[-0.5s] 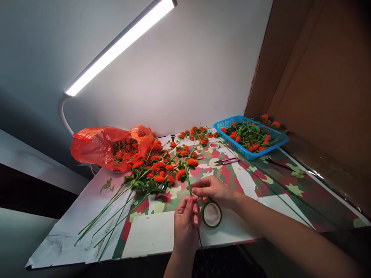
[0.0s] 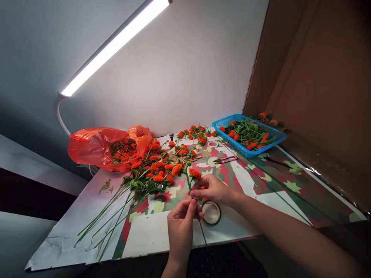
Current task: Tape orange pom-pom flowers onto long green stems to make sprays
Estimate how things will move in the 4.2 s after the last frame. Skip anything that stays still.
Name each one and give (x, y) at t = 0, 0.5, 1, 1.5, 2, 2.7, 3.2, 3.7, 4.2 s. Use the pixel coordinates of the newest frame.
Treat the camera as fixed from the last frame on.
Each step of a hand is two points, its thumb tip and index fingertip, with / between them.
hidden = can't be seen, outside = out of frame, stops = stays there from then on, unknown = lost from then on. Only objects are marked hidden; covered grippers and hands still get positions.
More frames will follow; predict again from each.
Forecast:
orange pom-pom flower spray on a long green stem: (190, 187) (193, 184) (193, 183) (194, 183) (195, 181) (199, 179) (199, 187) (206, 184) (204, 177)
roll of green floral tape: (211, 212) (213, 218) (217, 217) (214, 209) (212, 210) (213, 203) (215, 202) (224, 198) (216, 203)
small green sprig: hidden hidden hidden hidden hidden hidden hidden (246, 134) (237, 123)
left hand: (196, 201)/(198, 203) (199, 197)/(199, 197) (197, 192)/(201, 197) (200, 194)/(200, 194) (201, 192)/(202, 195) (208, 154)/(211, 152) (235, 141)/(239, 140) (247, 135)/(245, 136) (238, 123)/(235, 127)
right hand: (190, 196)/(191, 197) (192, 191)/(196, 194) (195, 188)/(195, 191) (196, 187)/(195, 188) (196, 184)/(197, 185) (201, 186)/(200, 186) (206, 194)/(199, 193) (217, 195)/(207, 194) (208, 184)/(204, 185)

